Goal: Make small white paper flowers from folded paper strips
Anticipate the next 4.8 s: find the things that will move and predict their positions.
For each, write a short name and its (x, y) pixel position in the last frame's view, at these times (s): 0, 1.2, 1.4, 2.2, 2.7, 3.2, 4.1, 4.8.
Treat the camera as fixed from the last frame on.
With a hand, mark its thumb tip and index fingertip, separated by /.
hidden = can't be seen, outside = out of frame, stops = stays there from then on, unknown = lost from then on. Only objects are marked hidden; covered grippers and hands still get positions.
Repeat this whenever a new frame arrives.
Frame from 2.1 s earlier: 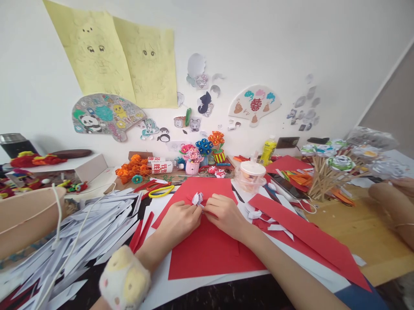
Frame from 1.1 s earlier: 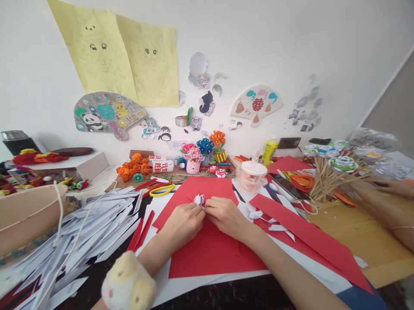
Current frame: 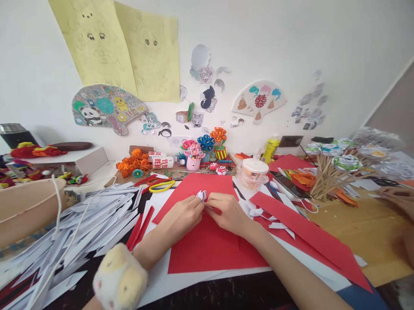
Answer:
left hand: (199, 210)/(202, 216) (202, 201)/(202, 206) (204, 201)/(203, 203) (194, 200)/(200, 204) (206, 200)/(200, 207) (207, 207)/(202, 217) stops
right hand: (208, 206)/(207, 215) (210, 201)/(210, 204) (210, 199)/(210, 202) (206, 204)/(208, 206) (209, 196)/(210, 199) (210, 197)/(211, 201) (207, 202)/(211, 204) (207, 203)/(212, 205)

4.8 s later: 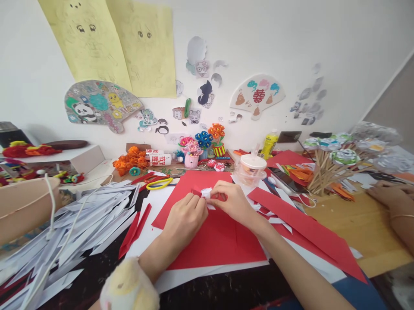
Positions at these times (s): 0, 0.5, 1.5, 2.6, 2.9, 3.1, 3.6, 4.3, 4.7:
white paper flower with red strips: (206, 195) (208, 194) (202, 193) (198, 191) (195, 192) (196, 193) (199, 190) (186, 189) (182, 187)
left hand: (204, 204)/(201, 215) (206, 206)/(203, 218) (202, 196)/(199, 199) (199, 193)/(198, 197) (195, 192)/(195, 198) (195, 190)/(194, 196) (191, 183)/(191, 188) (190, 204)/(189, 210) (189, 198)/(190, 202)
right hand: (205, 200)/(210, 202) (208, 198)/(212, 202) (206, 198)/(211, 194) (208, 201)/(211, 210) (207, 206)/(211, 217) (208, 206)/(211, 218) (209, 200)/(213, 210) (210, 198)/(206, 198) (200, 203)/(202, 200)

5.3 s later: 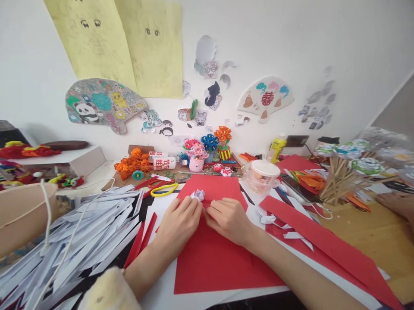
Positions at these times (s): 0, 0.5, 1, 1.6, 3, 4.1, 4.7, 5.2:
white paper flower with red strips: (198, 196) (205, 196) (202, 197) (202, 196) (205, 193) (205, 199) (209, 201) (211, 205)
left hand: (192, 209)/(196, 212) (199, 209)/(200, 213) (197, 210)/(201, 213) (196, 208)/(200, 209) (201, 204)/(207, 204) (196, 210)/(203, 208) (195, 209)/(205, 209) (205, 213)/(209, 213)
right hand: (207, 211)/(214, 221) (208, 208)/(205, 204) (211, 208)/(204, 207) (211, 208)/(204, 206) (218, 205)/(210, 203) (211, 209)/(209, 211) (215, 207)/(211, 214) (219, 205)/(214, 215)

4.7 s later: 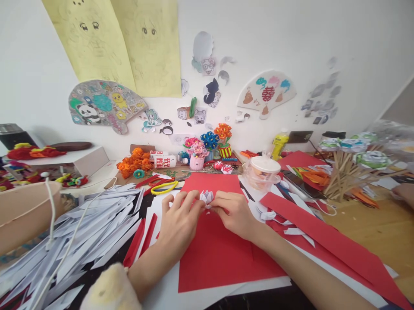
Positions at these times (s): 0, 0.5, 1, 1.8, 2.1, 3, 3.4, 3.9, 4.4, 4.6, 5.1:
white paper flower with red strips: (207, 198) (209, 202) (199, 198) (199, 207) (199, 208) (200, 207) (202, 212) (200, 204) (200, 207) stops
left hand: (193, 206)/(203, 206) (203, 210)/(207, 210) (202, 201)/(203, 207) (194, 199)/(196, 207) (197, 199)/(195, 208) (194, 200)/(196, 199) (202, 224)/(206, 204) (194, 210)/(200, 195) (192, 203)/(196, 195) (193, 205)/(199, 199) (194, 207)/(198, 199)
right hand: (213, 204)/(209, 211) (218, 202)/(213, 212) (207, 208)/(211, 212) (209, 216)/(210, 226) (211, 218)/(209, 226) (213, 208)/(207, 214) (214, 207)/(206, 215) (212, 211)/(208, 215) (212, 215)/(211, 222) (212, 210)/(208, 216) (215, 205)/(207, 207)

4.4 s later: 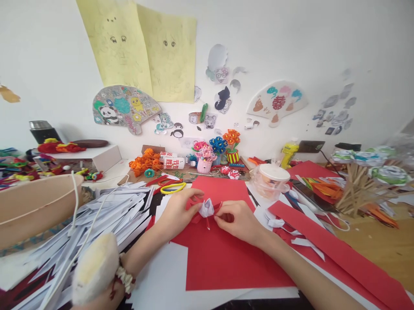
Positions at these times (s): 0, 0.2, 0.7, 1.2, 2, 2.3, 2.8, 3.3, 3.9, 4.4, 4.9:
white paper flower with red strips: (207, 208) (207, 207) (208, 210) (210, 209) (211, 211) (214, 212) (214, 216) (213, 214) (215, 215) (216, 215) (219, 212)
left hand: (200, 204)/(204, 196) (201, 206)/(207, 200) (202, 207)/(206, 200) (206, 211)/(207, 207) (206, 213)/(206, 211) (210, 217)/(208, 216) (212, 216)/(214, 217) (211, 217)/(210, 214) (209, 216)/(209, 216) (210, 215)/(208, 217) (211, 213)/(214, 217)
right hand: (218, 217)/(218, 224) (219, 213)/(215, 218) (222, 208)/(213, 210) (213, 215)/(212, 201) (218, 216)/(208, 198) (212, 221)/(206, 204) (213, 221)/(204, 203) (213, 217)/(215, 211) (219, 218)/(214, 218) (222, 218)/(218, 222) (215, 217)/(217, 215)

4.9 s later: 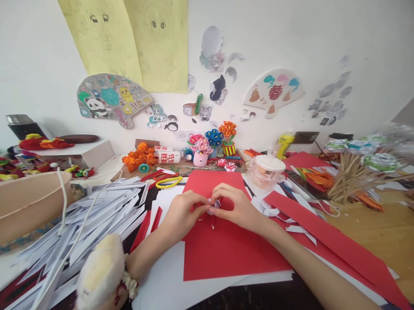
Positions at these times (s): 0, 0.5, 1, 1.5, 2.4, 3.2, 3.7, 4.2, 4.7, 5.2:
white paper flower with red strips: (215, 205) (216, 204) (215, 202) (217, 202) (217, 198) (212, 193) (214, 196) stops
left hand: (207, 206)/(210, 210) (215, 221)/(203, 226) (206, 225)/(212, 233) (205, 226)/(211, 238) (206, 216)/(210, 217) (199, 204)/(206, 197) (199, 202)/(209, 200) (199, 206)/(208, 203) (200, 211)/(207, 212) (201, 206)/(203, 211)
right hand: (211, 209)/(213, 207) (212, 208)/(217, 209) (213, 201)/(217, 204) (217, 197)/(221, 200) (217, 200)/(217, 202) (216, 208)/(212, 178) (215, 203)/(211, 189) (215, 202)/(212, 188) (214, 200)/(216, 200) (216, 203)/(215, 205)

